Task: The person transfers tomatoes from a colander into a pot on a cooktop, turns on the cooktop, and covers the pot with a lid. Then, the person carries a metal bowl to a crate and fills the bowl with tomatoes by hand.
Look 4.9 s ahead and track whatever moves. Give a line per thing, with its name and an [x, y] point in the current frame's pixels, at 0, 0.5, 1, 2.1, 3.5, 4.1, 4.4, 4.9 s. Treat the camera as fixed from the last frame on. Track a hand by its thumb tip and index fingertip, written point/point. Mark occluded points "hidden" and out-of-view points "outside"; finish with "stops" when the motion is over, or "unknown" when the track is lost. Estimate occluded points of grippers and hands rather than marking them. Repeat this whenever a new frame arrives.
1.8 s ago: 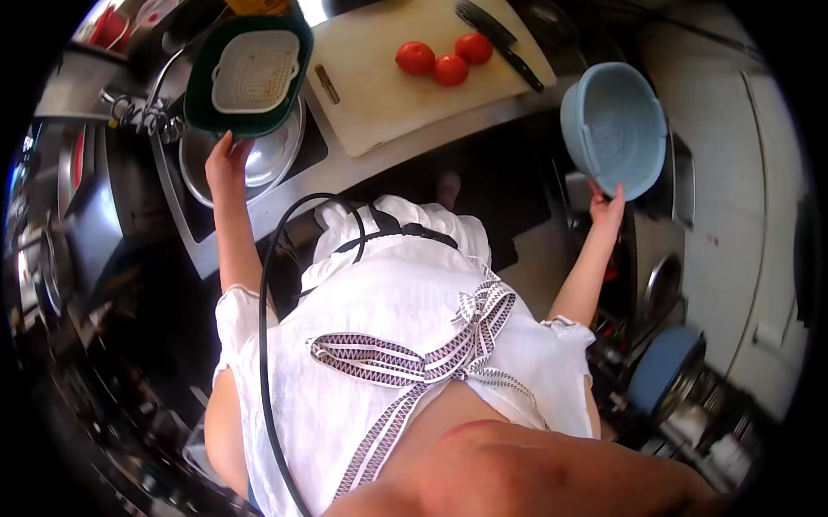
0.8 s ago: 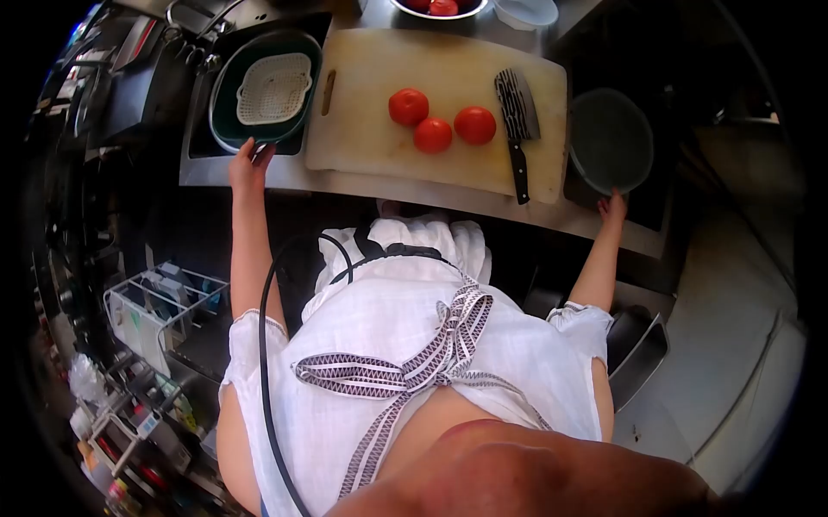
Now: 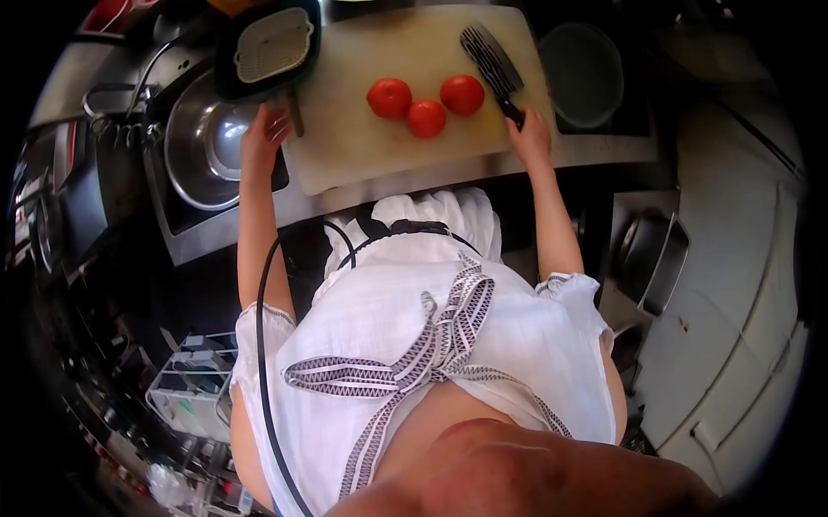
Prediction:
cleaver with black handle: [495, 72] [499, 71] [501, 80] [501, 80] hidden [586, 77] [532, 89] [485, 106]
red tomato: [388, 97] [388, 97] [388, 97] [388, 97] [388, 97] [393, 92] [393, 105] [462, 94]
red tomato: [426, 118] [426, 118] [426, 118] [426, 118] [426, 118] [426, 118] [426, 118] [465, 91]
red tomato: [462, 94] [462, 94] [462, 94] [498, 86] [583, 73] [629, 73] stops
left hand: [262, 110]/[277, 112] [407, 130]/[396, 92] [482, 101]/[471, 72] [494, 104]/[489, 84] [562, 85]/[566, 58] [397, 90]/[354, 84] [389, 89]/[356, 99] [440, 85]/[420, 84]
right hand: [509, 118]/[521, 110] [510, 108]/[521, 101] [600, 106]/[608, 108] [610, 89]/[612, 92] [601, 103]/[606, 94] [587, 110]/[592, 98] [556, 106]/[545, 100] [518, 116]/[502, 109]

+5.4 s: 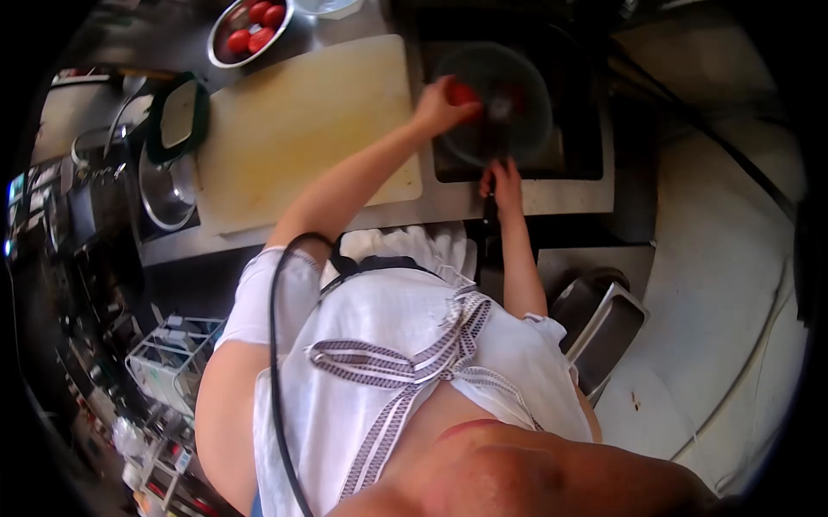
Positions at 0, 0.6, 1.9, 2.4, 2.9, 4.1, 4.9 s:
cleaver with black handle: [493, 155] [376, 118] [325, 115] stops
red tomato: [458, 94] [476, 140] hidden hidden hidden hidden hidden
small steel bowl: hidden hidden hidden hidden hidden [56, 225] [49, 197]
left hand: [475, 107]/[453, 78] [260, 192]/[264, 192] [226, 232]/[220, 230] [222, 226]/[215, 222] [153, 299]/[152, 299] [97, 290]/[100, 291] [66, 258]/[70, 253]
right hand: [493, 160]/[492, 163] [389, 160]/[389, 135] [258, 277]/[245, 269] [257, 282]/[257, 270] [205, 323]/[204, 316] [48, 219]/[50, 213] [40, 187]/[42, 180]

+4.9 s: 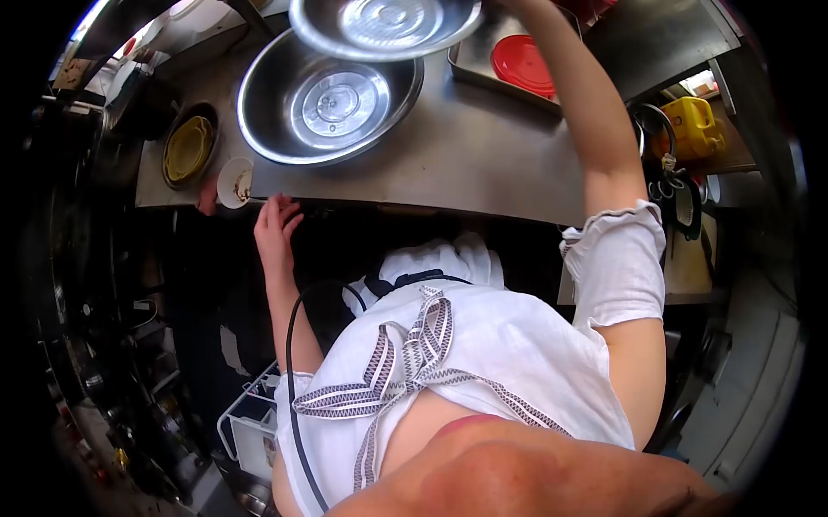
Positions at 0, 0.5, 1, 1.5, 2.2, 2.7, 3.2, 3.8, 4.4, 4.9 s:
small steel bowl: [386, 18] [560, 50] [538, 54] [538, 54] [538, 54] [538, 54] [538, 54] [538, 54] hidden hidden
large steel bowl: [330, 97] [341, 83] [354, 97] [364, 112] [362, 111] [364, 110] [363, 113] [363, 113] hidden hidden
large steel bowl: hidden hidden hidden hidden hidden [391, 178] [606, 215] [649, 308] [662, 355] [663, 419]
left hand: [270, 199]/[281, 196] [315, 139]/[332, 147] [315, 162]/[328, 161] [289, 193]/[299, 183] [298, 194]/[305, 175] [307, 199]/[309, 180] [332, 228]/[342, 237] unknown
right hand: outside [588, 68]/[589, 74] [598, 198]/[597, 193] [452, 91]/[461, 74] [444, 90]/[460, 84] [453, 62]/[463, 61] [685, 229]/[684, 220] unknown

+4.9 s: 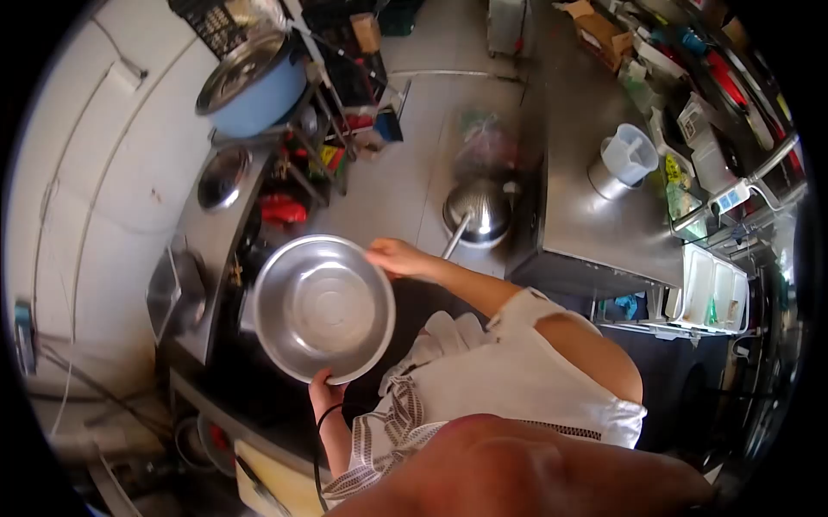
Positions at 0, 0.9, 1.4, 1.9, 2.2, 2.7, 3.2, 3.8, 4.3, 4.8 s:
large steel bowl: [323, 309] [376, 74] [425, 23] outside outside outside outside outside outside outside
left hand: [328, 368]/[331, 359] [354, 91]/[359, 95] [406, 29]/[409, 34] outside outside outside outside outside outside outside
right hand: [365, 257]/[369, 260] [464, 137]/[468, 138] [489, 118]/[491, 121] [484, 23]/[486, 25] [499, 41]/[501, 40] outside outside outside outside outside

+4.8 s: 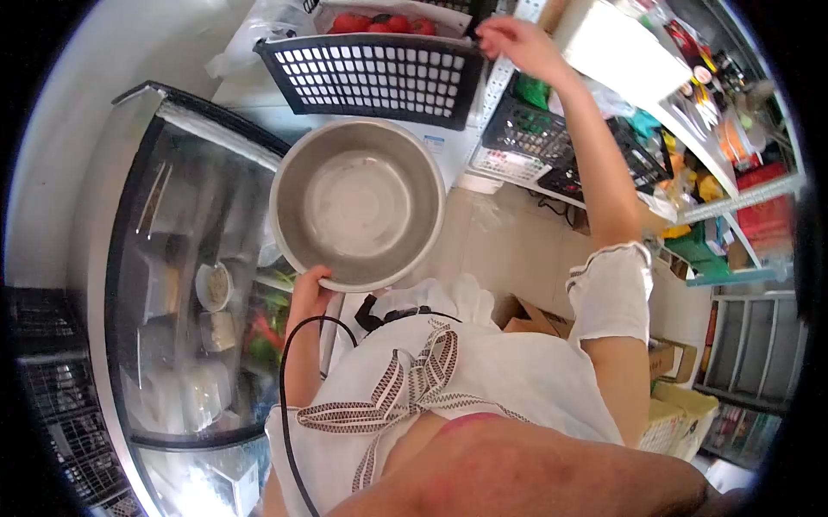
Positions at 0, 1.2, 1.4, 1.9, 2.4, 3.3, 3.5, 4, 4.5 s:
large steel bowl: [357, 204] [329, 154] [326, 150] [327, 146] [327, 150] [327, 147] [326, 150] [328, 144] [329, 143]
red tomato: hidden [300, 47] [329, 124] [342, 172] [343, 171] [349, 169] stops
red tomato: hidden hidden [349, 34] [345, 49] [292, 26] [364, 136] stops
red tomato: hidden hidden hidden hidden hidden [329, 5] [295, 60] [306, 169] [309, 167]
red tomato: hidden hidden [394, 31] [394, 31] [394, 31] [394, 31] [396, 36] [398, 47] [301, 8]
left hand: [328, 263]/[325, 269] [327, 204]/[321, 202] [324, 207]/[322, 205] [319, 208]/[318, 207] [319, 207]/[317, 206] [319, 202]/[315, 200] [316, 203]/[317, 206] [318, 199]/[317, 200] [317, 198]/[314, 196]
right hand: [485, 32]/[478, 32] [320, 51]/[283, 47] [339, 126]/[314, 127] [359, 65]/[329, 48] [302, 47]/[275, 29] [328, 0]/outside [308, 65]/[281, 56] [416, 50]/[388, 49] [316, 23]/[298, 18]

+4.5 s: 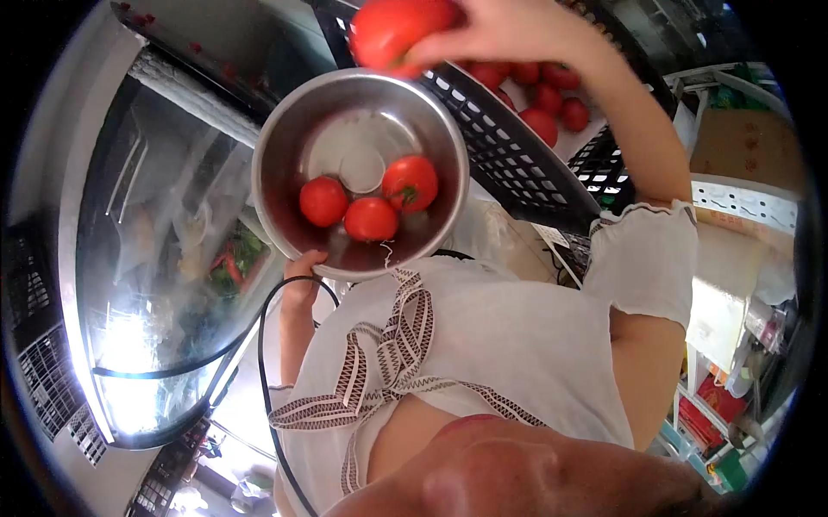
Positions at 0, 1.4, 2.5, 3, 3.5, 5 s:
red tomato: [401, 32] [357, 177] stops
red tomato: hidden [363, 134] [317, 140] [316, 160] stops
red tomato: hidden [454, 4] [391, 143] stops
red tomato: hidden hidden hidden [458, 45] [400, 8] [357, 256]
right hand: [422, 59]/[395, 8] [457, 9]/outside [349, 81]/[336, 66] [464, 43]/[446, 27] [434, 16]/outside [477, 84]/[475, 60]

